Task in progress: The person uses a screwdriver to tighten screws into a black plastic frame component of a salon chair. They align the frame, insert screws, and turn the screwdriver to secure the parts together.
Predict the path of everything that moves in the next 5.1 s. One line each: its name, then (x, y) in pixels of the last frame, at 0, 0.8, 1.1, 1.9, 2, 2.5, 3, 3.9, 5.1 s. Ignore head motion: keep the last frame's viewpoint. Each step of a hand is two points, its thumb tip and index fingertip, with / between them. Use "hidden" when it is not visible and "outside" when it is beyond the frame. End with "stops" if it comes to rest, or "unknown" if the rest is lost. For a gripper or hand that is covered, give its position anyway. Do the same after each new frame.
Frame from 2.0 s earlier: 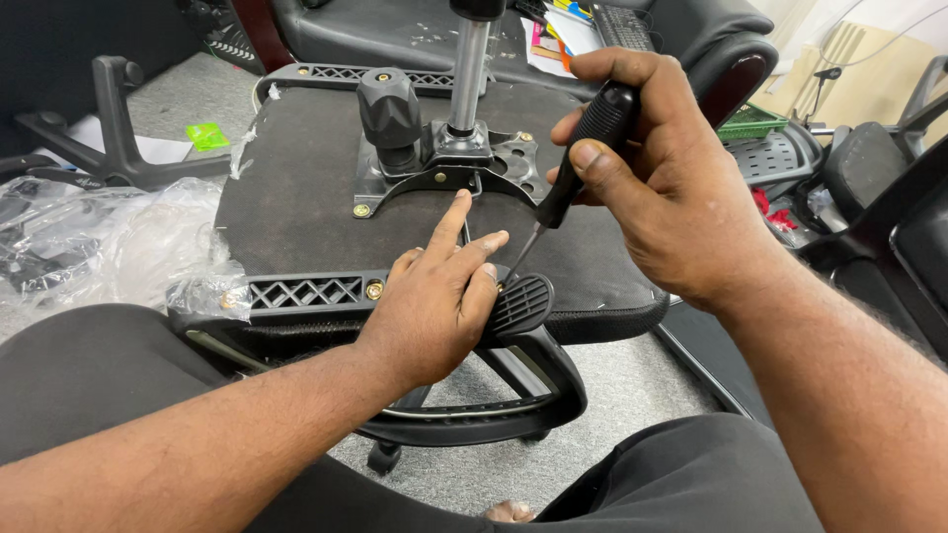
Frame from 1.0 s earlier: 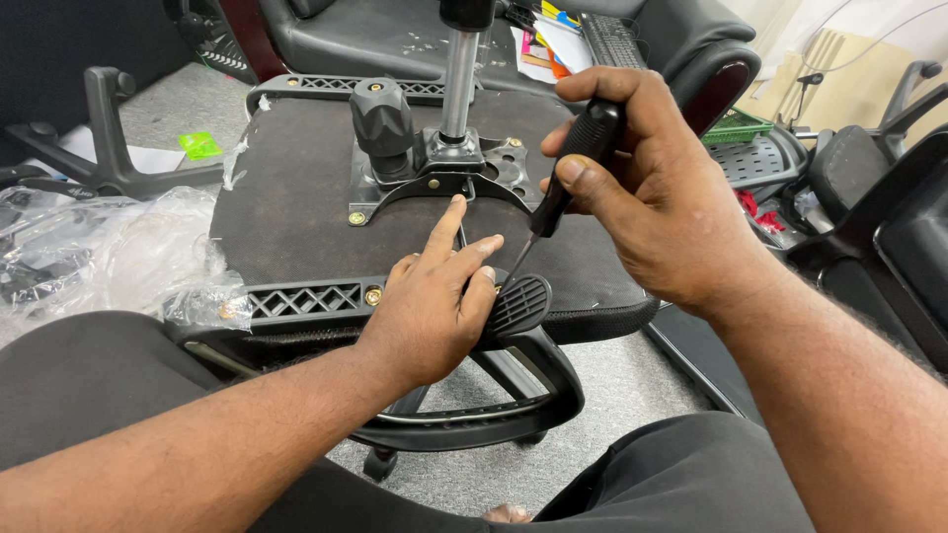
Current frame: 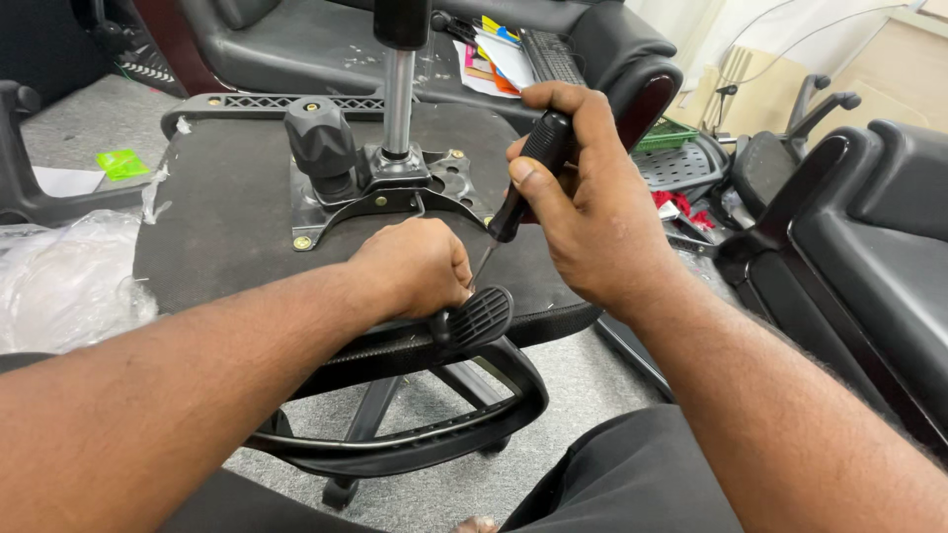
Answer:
black-handled screwdriver: (523, 190) (480, 206) (505, 191) (505, 194) (496, 189) (489, 193) (511, 194) (627, 159) (585, 201)
upturned black salon chair seat with frame: (367, 237) (367, 237) (367, 237) (367, 237) (367, 237) (367, 237) (367, 237) (367, 237) (395, 226)
left hand: (463, 300)/(459, 295) (468, 299)/(459, 295) (463, 297)/(473, 296) (466, 307)/(476, 302) (467, 305)/(474, 299) (465, 305)/(462, 299) (475, 302)/(468, 294) (455, 297)/(441, 239) (515, 335)/(491, 262)
right hand: (523, 168)/(533, 100) (470, 194)/(462, 100) (505, 186)/(488, 110) (490, 185)/(468, 97) (489, 185)/(469, 93) (477, 196)/(466, 116) (500, 195)/(503, 105) (629, 119)/(700, 82) (549, 217)/(576, 166)

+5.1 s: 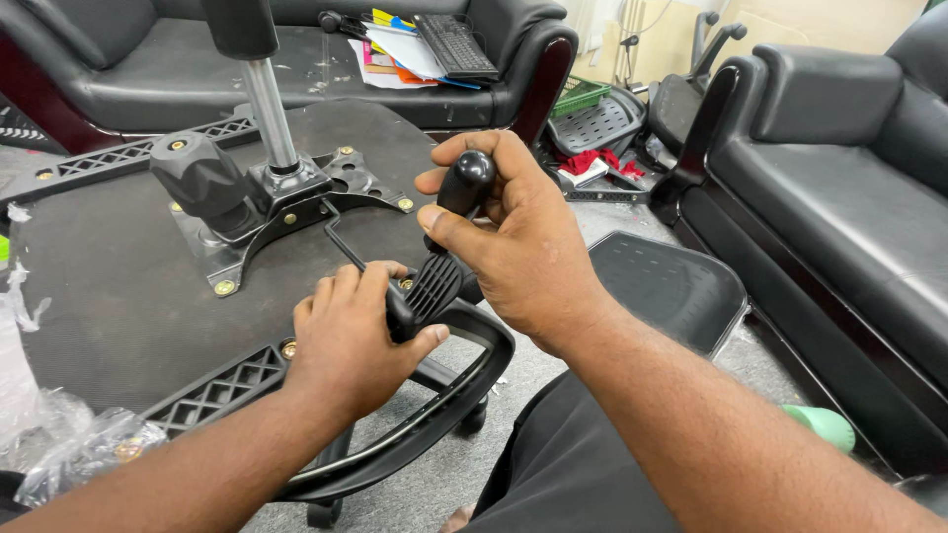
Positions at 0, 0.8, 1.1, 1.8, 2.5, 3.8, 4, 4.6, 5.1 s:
black-handled screwdriver: (458, 195) (457, 196) (458, 197) (449, 203) (447, 204) (470, 206) (486, 198) (552, 213) (632, 231)
upturned black salon chair seat with frame: (274, 259) (288, 257) (290, 255) (286, 257) (286, 255) (277, 252) (287, 250) (355, 246) (435, 238)
left hand: (442, 337)/(404, 270) (436, 342)/(408, 261) (427, 343)/(407, 252) (414, 362)/(380, 230) (406, 365)/(385, 233) (345, 382)/(350, 274) (354, 376)/(361, 267) (405, 381)/(423, 269) (452, 378)/(488, 271)
right hand: (425, 219)/(441, 162) (423, 221)/(436, 168) (424, 219)/(436, 169) (415, 228)/(426, 184) (409, 231)/(421, 191) (396, 215)/(412, 251) (412, 207)/(425, 245) (476, 219)/(486, 256) (553, 221)/(558, 262)

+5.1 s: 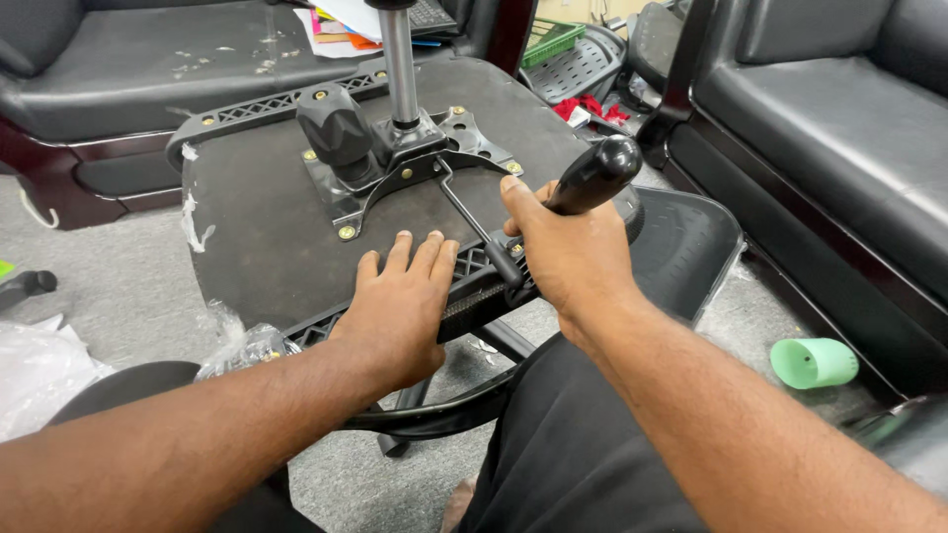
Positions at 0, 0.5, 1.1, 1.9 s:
black-handled screwdriver: (584, 185) (667, 175) (644, 290) (509, 320)
upturned black salon chair seat with frame: (394, 210) (394, 210) (385, 218) (363, 227)
left hand: (426, 346)/(449, 238) (436, 347)/(447, 238) (386, 179)/(353, 146) (377, 19)/(333, 23)
right hand: (509, 182)/(517, 222) (605, 129)/(568, 181) (619, 233)/(595, 262) (537, 271)/(484, 284)

